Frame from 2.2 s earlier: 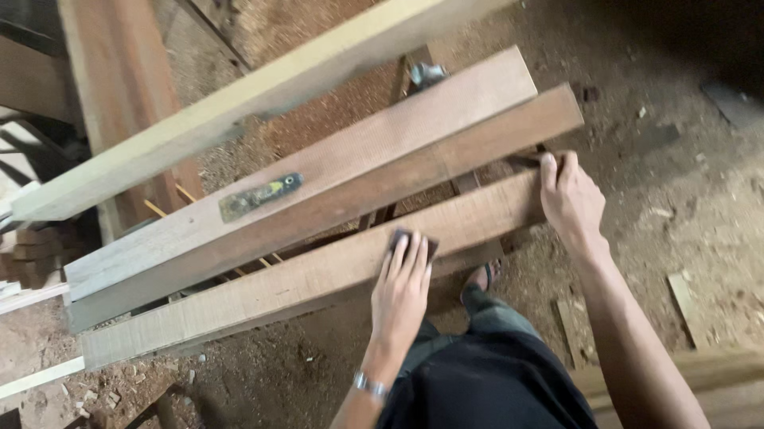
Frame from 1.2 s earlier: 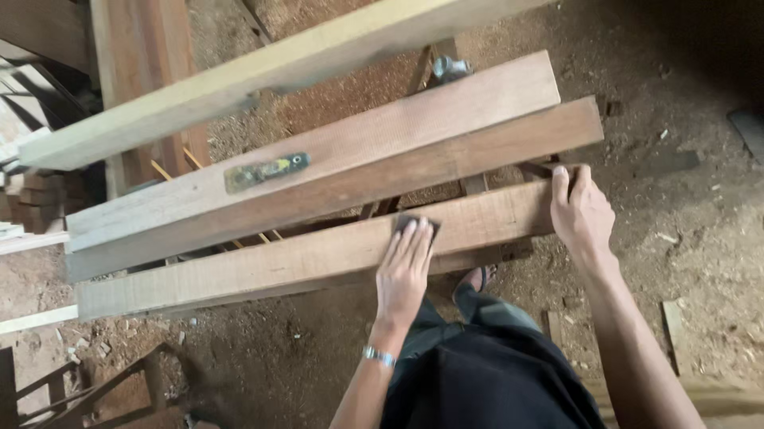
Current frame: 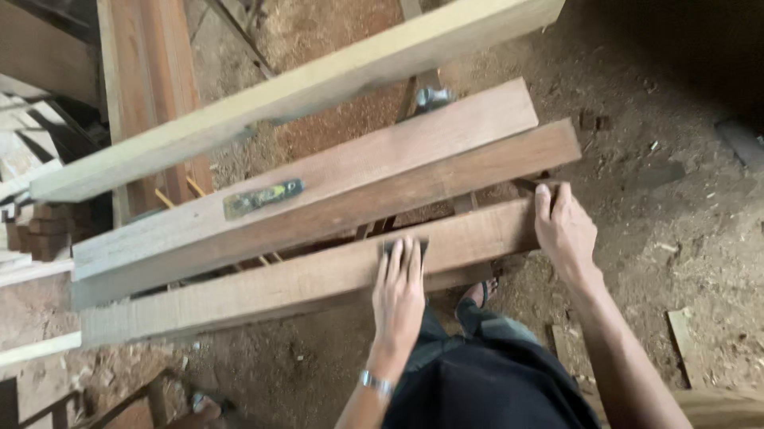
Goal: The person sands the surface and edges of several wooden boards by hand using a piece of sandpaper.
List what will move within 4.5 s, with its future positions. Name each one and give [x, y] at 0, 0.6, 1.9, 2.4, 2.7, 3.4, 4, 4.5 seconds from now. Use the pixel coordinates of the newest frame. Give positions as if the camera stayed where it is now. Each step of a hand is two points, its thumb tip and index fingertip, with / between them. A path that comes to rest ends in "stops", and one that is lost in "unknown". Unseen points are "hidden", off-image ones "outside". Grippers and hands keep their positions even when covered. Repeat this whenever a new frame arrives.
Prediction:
dark folded piece of sandpaper: [405, 254] [399, 252] [399, 276] [398, 268] [399, 282] [393, 244] [407, 280] [403, 282]
left hand: [421, 272]/[414, 248] [407, 275]/[404, 242] [408, 287]/[404, 254] [412, 278]/[409, 247] [416, 285]/[407, 256] [410, 269]/[399, 243] [423, 289]/[415, 258] [424, 286]/[412, 255]

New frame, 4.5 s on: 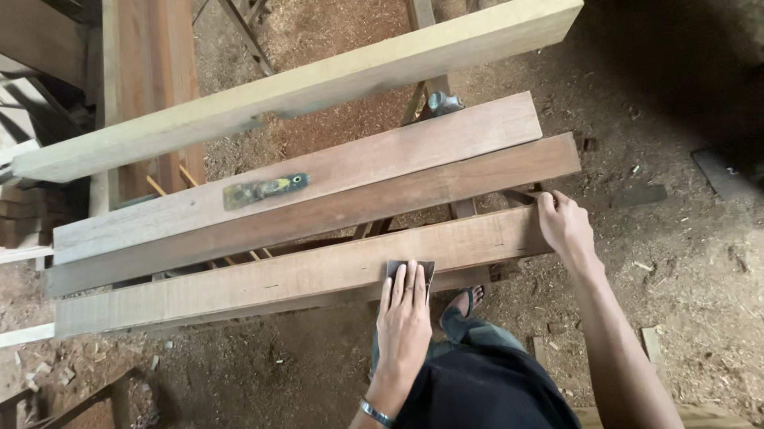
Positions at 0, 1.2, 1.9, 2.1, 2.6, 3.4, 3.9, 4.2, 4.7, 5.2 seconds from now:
dark folded piece of sandpaper: [409, 276] [403, 256] [404, 245] [403, 267] [392, 270] [397, 256] [404, 270] [390, 225] [414, 247] [426, 265]
left hand: [429, 282]/[420, 250] [424, 266]/[410, 239] [425, 267]/[412, 243] [423, 270]/[409, 244] [406, 274]/[399, 249] [410, 270]/[399, 243] [421, 271]/[408, 248] [416, 246]/[399, 226] [433, 262]/[415, 235] [424, 282]/[429, 253]
right hand: [550, 191]/[551, 191] [544, 182]/[542, 183] [554, 185]/[553, 187] [557, 182]/[554, 185] [560, 175]/[558, 180] [555, 177]/[549, 181] stops

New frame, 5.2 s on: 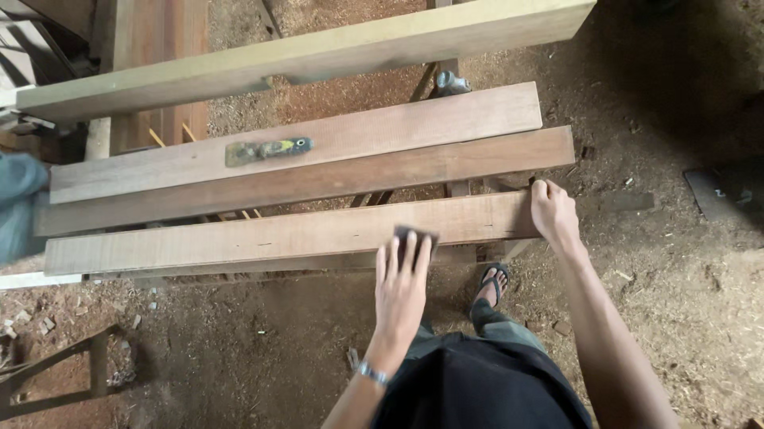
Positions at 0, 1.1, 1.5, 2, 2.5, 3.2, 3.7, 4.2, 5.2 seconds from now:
dark folded piece of sandpaper: [414, 244] [352, 229] [354, 227] [357, 217] [365, 230] [375, 210] [374, 227] [380, 245] [376, 218]
left hand: [411, 261]/[418, 232] [364, 248]/[364, 218] [371, 241]/[364, 221] [372, 242]/[364, 218] [372, 242]/[370, 216] [395, 236]/[385, 216] [393, 238]/[381, 215] [401, 243]/[390, 222] [394, 232]/[382, 213]

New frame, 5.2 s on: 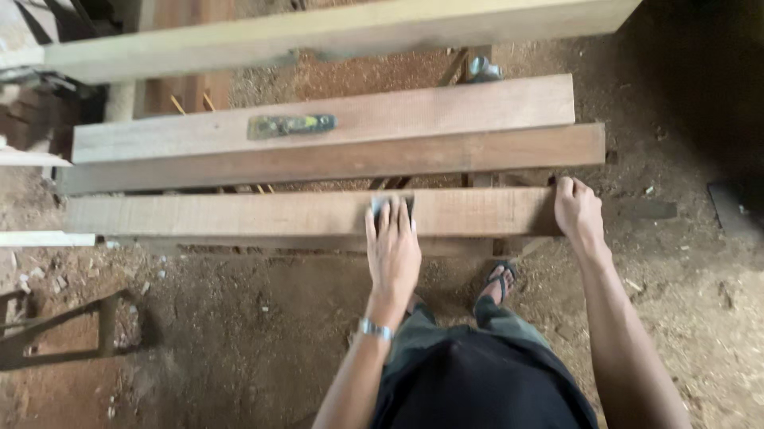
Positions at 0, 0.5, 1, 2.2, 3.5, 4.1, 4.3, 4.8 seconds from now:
dark folded piece of sandpaper: [393, 212] [391, 235] [387, 219] [386, 209] [382, 243] [403, 234] [392, 209] [416, 215]
left hand: [410, 228]/[398, 208] [413, 231]/[400, 208] [410, 232]/[398, 211] [403, 233]/[398, 210] [394, 254]/[387, 228] [418, 241]/[410, 209] [417, 230]/[397, 207] [424, 232]/[418, 205]

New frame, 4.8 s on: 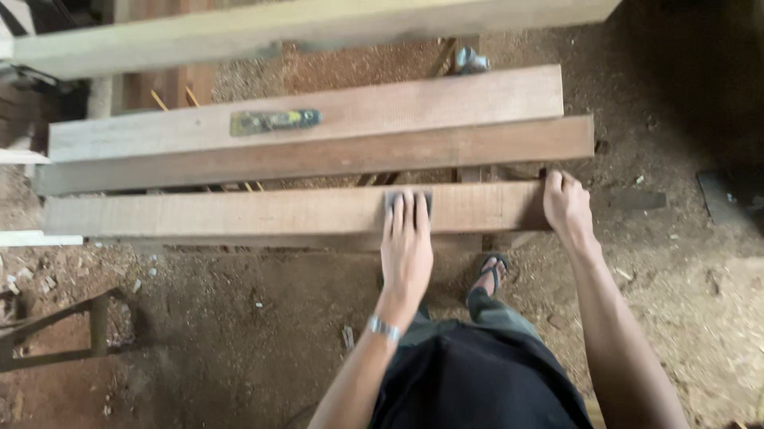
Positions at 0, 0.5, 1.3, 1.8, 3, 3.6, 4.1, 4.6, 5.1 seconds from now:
dark folded piece of sandpaper: [408, 207] [359, 286] [320, 363] [318, 320] [478, 264] [566, 267] [469, 258] [447, 233] [449, 245]
left hand: [417, 225]/[411, 197] [372, 295]/[367, 273] [325, 360]/[328, 349] [320, 325]/[325, 317] [458, 256]/[477, 266] [416, 249]/[394, 212] [401, 244]/[399, 196] [387, 232]/[387, 181] [388, 243]/[392, 191]
right hand: [558, 173]/[549, 180] [559, 173]/[574, 172] [399, 248]/[415, 219] [408, 250]/[403, 241] [477, 261]/[470, 241] [558, 253]/[553, 241] [461, 258]/[476, 262] [434, 233]/[452, 246] [441, 247]/[459, 241]

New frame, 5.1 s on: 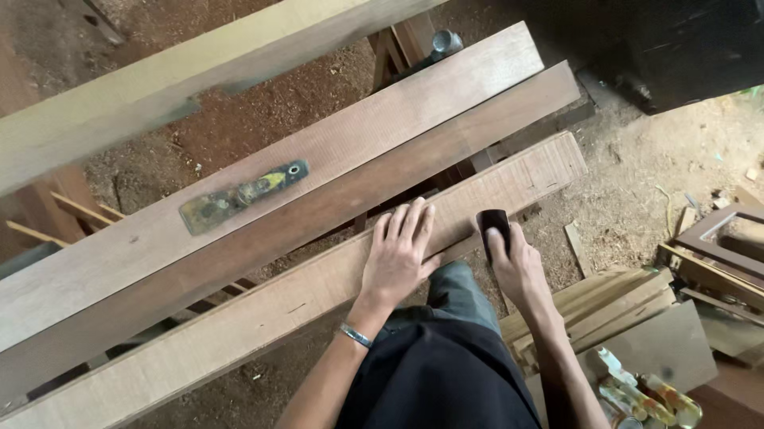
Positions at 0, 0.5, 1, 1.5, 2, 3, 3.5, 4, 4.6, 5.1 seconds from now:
dark folded piece of sandpaper: [494, 232] [483, 240] [479, 237] [485, 224] [493, 222] [481, 225] [464, 257] [491, 233] [496, 229] [498, 202]
left hand: [441, 259]/[430, 206] [448, 253]/[453, 217] [447, 269]/[465, 245] [445, 264]/[456, 239] [450, 254]/[465, 229] [445, 248]/[459, 223] [444, 260]/[454, 243] [440, 266]/[431, 212] stops
right hand: [491, 238]/[499, 224] [480, 237]/[502, 239] [469, 278]/[479, 256] [486, 258]/[468, 229] [486, 253]/[472, 225] [484, 259]/[461, 234] [472, 271]/[462, 245] [489, 250]/[482, 209] [488, 252]/[472, 211] [496, 237]/[477, 197]

